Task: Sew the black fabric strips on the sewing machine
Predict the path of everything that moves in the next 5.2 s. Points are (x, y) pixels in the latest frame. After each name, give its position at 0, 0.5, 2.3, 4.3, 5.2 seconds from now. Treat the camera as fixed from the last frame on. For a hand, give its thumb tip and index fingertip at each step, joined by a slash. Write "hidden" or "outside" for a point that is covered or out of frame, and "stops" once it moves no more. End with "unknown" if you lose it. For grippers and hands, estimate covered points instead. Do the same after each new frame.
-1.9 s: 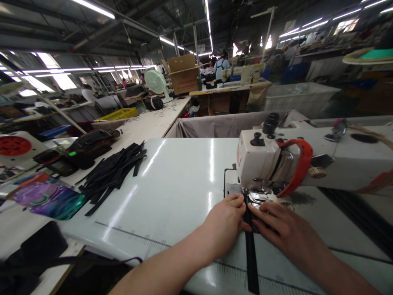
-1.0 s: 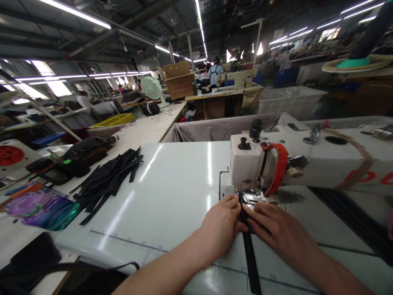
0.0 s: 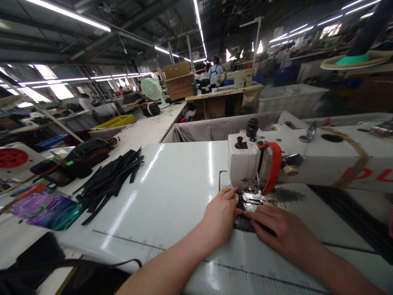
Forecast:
black fabric strip: (241, 205) (239, 199) (223, 221) (234, 239) (225, 250)
left hand: (241, 209)/(242, 205) (241, 205)/(244, 206) (230, 228)/(233, 215) (234, 268)/(246, 268) (240, 272)/(245, 250)
right hand: (254, 220)/(244, 216) (255, 217)/(243, 207) (236, 220)/(228, 204) (251, 228)/(234, 215) (253, 229)/(241, 224)

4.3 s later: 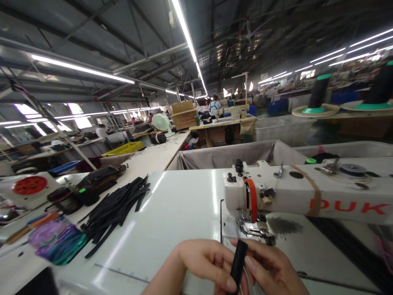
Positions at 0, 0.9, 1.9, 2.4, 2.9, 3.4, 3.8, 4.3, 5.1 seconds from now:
black fabric strip: (235, 275) (228, 287) (128, 223) stops
black fabric strip: hidden hidden hidden (331, 236) (261, 282) (247, 259) (246, 264) (248, 266) (242, 236)
left hand: outside outside/(244, 283) (157, 197)/(154, 187) (223, 230)/(232, 230) (257, 263)/(256, 251) (240, 241)/(239, 242) (242, 243)/(243, 245) (242, 240)/(245, 242) (241, 238)/(244, 236)
right hand: (246, 256)/(233, 245) (249, 259)/(239, 255) unknown

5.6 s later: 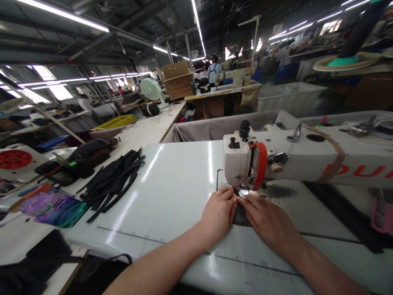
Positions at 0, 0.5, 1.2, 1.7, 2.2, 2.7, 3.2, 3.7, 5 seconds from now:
black fabric strip: (237, 195) (237, 194) (237, 193) (233, 192) (234, 192) (233, 187) (243, 231) (240, 227) (243, 231)
left hand: (237, 203)/(240, 202) (237, 202)/(239, 200) (237, 201)/(240, 201) (236, 202)/(238, 201) (237, 199)/(237, 202) (229, 184)/(233, 184) (239, 214)/(238, 213) (239, 215)/(239, 203) (238, 213)/(240, 205)

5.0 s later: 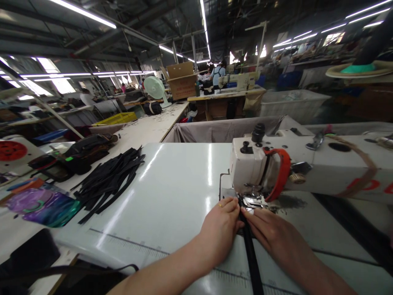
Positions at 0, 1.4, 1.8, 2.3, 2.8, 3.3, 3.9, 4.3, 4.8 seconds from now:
black fabric strip: (249, 244) (241, 204) (241, 201) (242, 201) (230, 197) (168, 182) stops
black fabric strip: hidden hidden hidden hidden (344, 210) (259, 250) (247, 246) stops
left hand: (243, 223)/(245, 214) (241, 213)/(245, 211) (242, 210)/(245, 212) (243, 213)/(246, 215) (238, 203)/(236, 190) (241, 207)/(242, 202) (241, 213)/(241, 216) (242, 212)/(242, 213) (239, 209)/(242, 213)
right hand: (251, 220)/(241, 212) (252, 218)/(243, 211) (252, 219)/(243, 212) (250, 219)/(243, 216) (340, 212)/(335, 215) (258, 239)/(237, 232) (262, 244)/(241, 231) (264, 244)/(241, 231) (260, 240)/(240, 227)

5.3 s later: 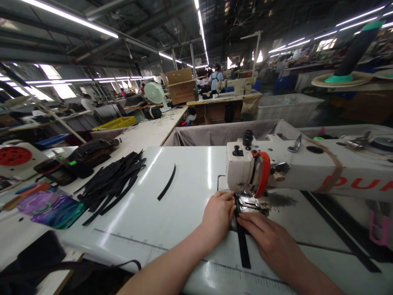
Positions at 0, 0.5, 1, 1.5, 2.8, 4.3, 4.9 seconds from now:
black fabric strip: (241, 233) (238, 213) (238, 204) (238, 202) (240, 230) (238, 203) (238, 200)
left hand: (235, 204)/(239, 210) (235, 205)/(239, 211) (237, 207)/(239, 214) (234, 205)/(237, 210) (238, 213)/(240, 216) (238, 207)/(241, 213) (238, 206)/(240, 212)
right hand: (256, 228)/(238, 221) (252, 229)/(241, 230) (254, 220)/(239, 212) (254, 222)/(240, 215) (250, 222)/(239, 217) (256, 220)/(240, 210) (256, 220)/(241, 208)

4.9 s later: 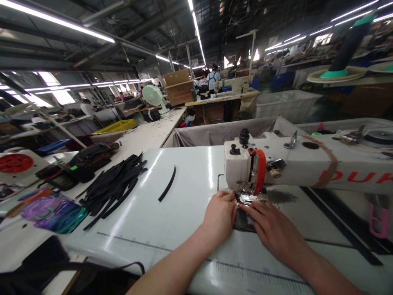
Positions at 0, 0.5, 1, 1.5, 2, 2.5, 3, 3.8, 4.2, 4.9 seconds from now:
black fabric strip: (238, 198) (238, 197) (237, 197) (232, 194) (211, 190) (223, 216) (235, 214) (233, 208) (160, 191) (156, 198)
black fabric strip: (338, 225) (338, 225) (338, 225) (338, 225) (338, 225) (338, 225) (338, 225) (338, 225) (320, 208) (255, 254)
left hand: (238, 205)/(241, 211) (238, 205)/(240, 209) (238, 205)/(239, 209) (228, 195)/(234, 194) (225, 198)/(226, 197) (245, 224)/(241, 222) (237, 220)/(231, 211) (226, 205)/(216, 186) (171, 175)/(170, 170) (237, 206)/(240, 205)
right hand: (257, 218)/(241, 206) (257, 219)/(240, 207) (257, 217)/(245, 208) (259, 219)/(244, 211) (257, 218)/(244, 212) (252, 232)/(246, 237) (257, 219)/(264, 237) (257, 227)/(264, 238) (308, 201)/(309, 201) (257, 236)/(243, 232)

